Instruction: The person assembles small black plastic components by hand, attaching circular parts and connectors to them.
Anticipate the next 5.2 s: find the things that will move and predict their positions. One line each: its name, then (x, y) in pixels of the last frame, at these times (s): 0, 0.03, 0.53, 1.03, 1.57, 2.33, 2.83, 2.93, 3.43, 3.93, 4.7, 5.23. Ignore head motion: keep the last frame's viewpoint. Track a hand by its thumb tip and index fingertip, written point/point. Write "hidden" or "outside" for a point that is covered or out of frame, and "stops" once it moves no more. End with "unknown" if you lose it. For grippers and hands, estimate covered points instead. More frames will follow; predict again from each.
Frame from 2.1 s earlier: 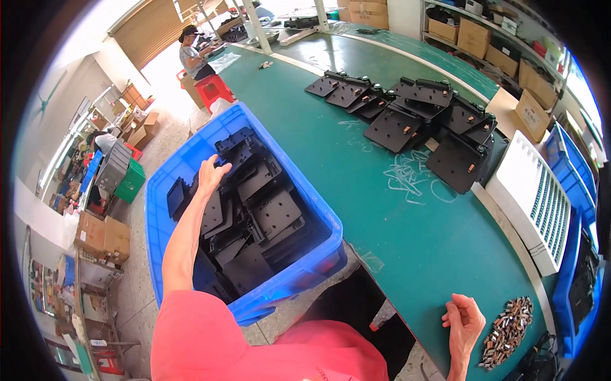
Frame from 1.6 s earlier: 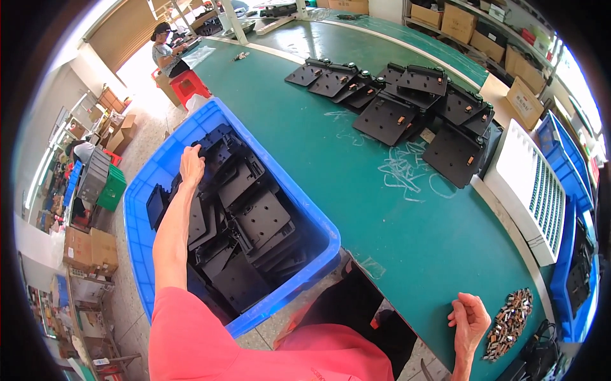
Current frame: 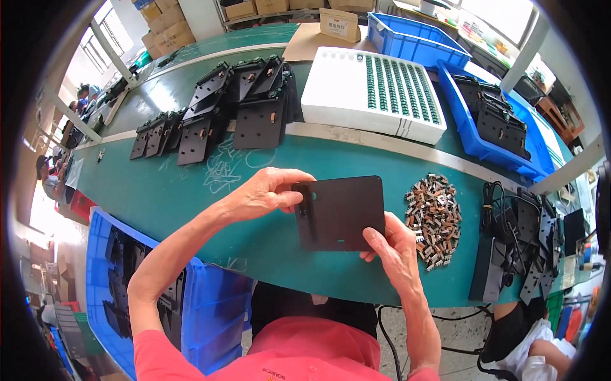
black plastic plate: (341, 213) (341, 213) (330, 233) (335, 241) (340, 237) stops
small round green part: hidden hidden hidden hidden hidden hidden (364, 60) (364, 60) (365, 60) (365, 55) (363, 115) (359, 214)
left hand: (299, 198)/(315, 189) (299, 198)/(315, 187) (298, 193)/(309, 170) (325, 275)/(338, 217) (320, 264)/(337, 222) (327, 274)/(345, 236) (330, 276)/(347, 244) (330, 277)/(346, 244) (331, 275)/(347, 243) (330, 274)/(346, 243) (325, 264)/(341, 230) (325, 259)/(338, 223)
right hand: (365, 230)/(361, 218) (366, 229)/(363, 216) (352, 271)/(339, 250) (346, 286)/(350, 254) (354, 269)/(356, 245) (374, 62)/(370, 59) (366, 62)/(363, 57) (366, 61)/(363, 57) (366, 60)/(365, 58) (366, 55)/(367, 53) (368, 112)/(365, 112) (364, 211)/(360, 207)

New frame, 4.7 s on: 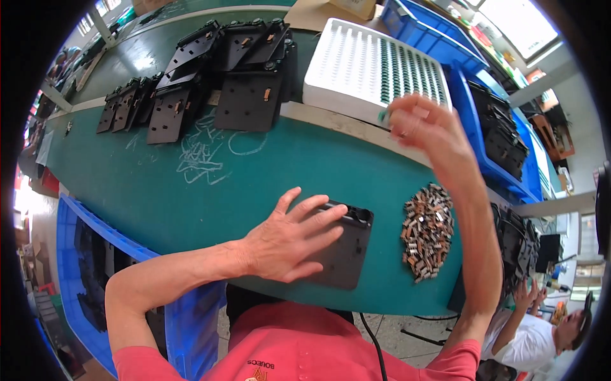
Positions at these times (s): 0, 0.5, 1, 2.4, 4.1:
small round green part: (385, 116) (359, 224) (360, 229) (363, 235) (378, 236)
right hand: (393, 115)/(386, 112) (367, 223)/(361, 214) (369, 232)/(359, 217) (375, 224)/(374, 215) (372, 243)/(373, 226)

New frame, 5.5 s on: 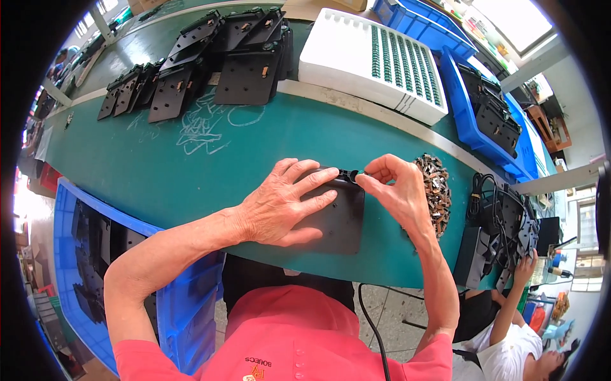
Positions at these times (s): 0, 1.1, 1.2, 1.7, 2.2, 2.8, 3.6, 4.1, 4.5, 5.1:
small round green part: (360, 176) (355, 174) (356, 175) (354, 175) (356, 176) (357, 177) (355, 176) (354, 171) (354, 171) (347, 171)
right hand: (361, 179)/(369, 174) (359, 177)/(362, 169) (358, 183)/(357, 170) (357, 178)/(360, 170) (363, 179)/(361, 171) (365, 178)/(362, 173) (361, 180)/(359, 171) (407, 212)/(407, 203) (376, 200)/(376, 191) (354, 172)/(354, 168)

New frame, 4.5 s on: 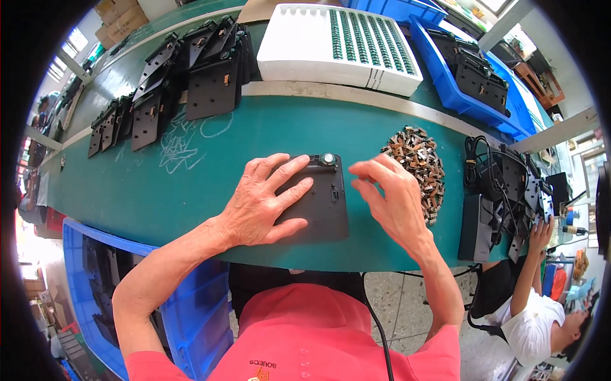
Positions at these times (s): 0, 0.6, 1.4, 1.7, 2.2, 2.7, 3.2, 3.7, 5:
small metal and brown connector: hidden hidden hidden (385, 182) (381, 180) (363, 180) (354, 192) (341, 192) (348, 189)
right hand: (358, 184)/(357, 174) (332, 159)/(331, 155) (388, 192)/(387, 180) (387, 187)/(388, 180) (384, 185)/(382, 177) (365, 188)/(366, 179) (360, 190)/(350, 184) (349, 192)/(342, 185) (351, 200)/(349, 187)

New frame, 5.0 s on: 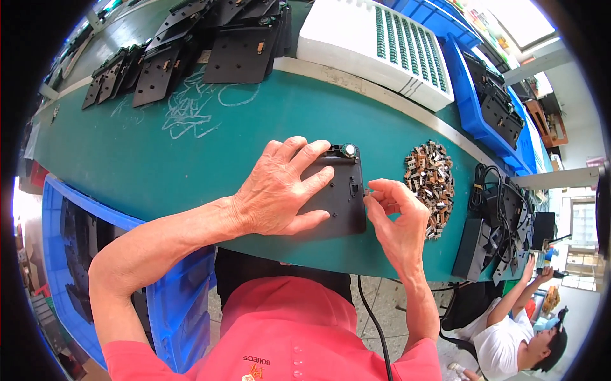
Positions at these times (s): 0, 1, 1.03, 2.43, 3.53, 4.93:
black plastic plate: (328, 191) (328, 191) (328, 191) (321, 194) (549, 143) (468, 124)
small metal and brown connector: (368, 191) (362, 186) (362, 186) (349, 187) (560, 153) hidden
left hand: (318, 213)/(326, 171) (325, 214)/(332, 171) (324, 214)/(332, 171) (302, 167)/(316, 150) (282, 181)/(299, 152) (280, 197)/(297, 166)
right hand: (369, 203)/(371, 189) (365, 197)/(368, 187) (365, 198)/(369, 188) (362, 222)/(370, 212) (559, 180)/(553, 177) (511, 146)/(512, 146)

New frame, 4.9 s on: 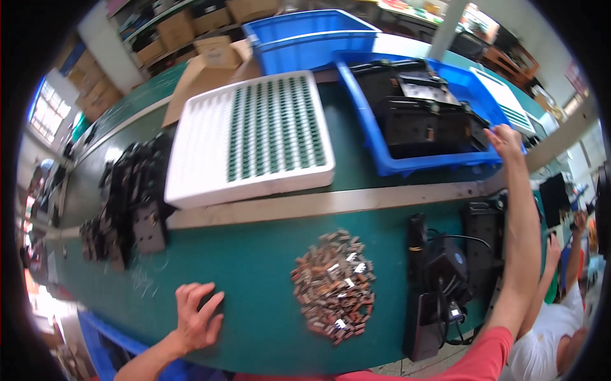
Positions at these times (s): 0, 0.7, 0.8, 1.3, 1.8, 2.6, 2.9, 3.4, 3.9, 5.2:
black plastic plate: hidden hidden hidden (134, 332) (132, 331) (122, 330) (95, 334) (240, 286) (247, 284) (248, 305)
left hand: (219, 320)/(219, 297) (151, 300)/(131, 282) (106, 297)/(89, 284) (121, 338)/(110, 333) (129, 343)/(117, 333) (140, 353)/(116, 336) (114, 354)/(81, 333) (221, 321)/(211, 268) (227, 322)/(218, 267) (248, 350)/(243, 322)
right hand: (492, 127)/(492, 126) (259, 356)/(252, 332) (261, 345)/(251, 332) (259, 327)/(250, 321) (264, 327)/(257, 322) (258, 331)/(250, 326) (253, 331)/(246, 324) (266, 307)/(273, 279) (270, 309)/(270, 286) (258, 285)/(252, 270)

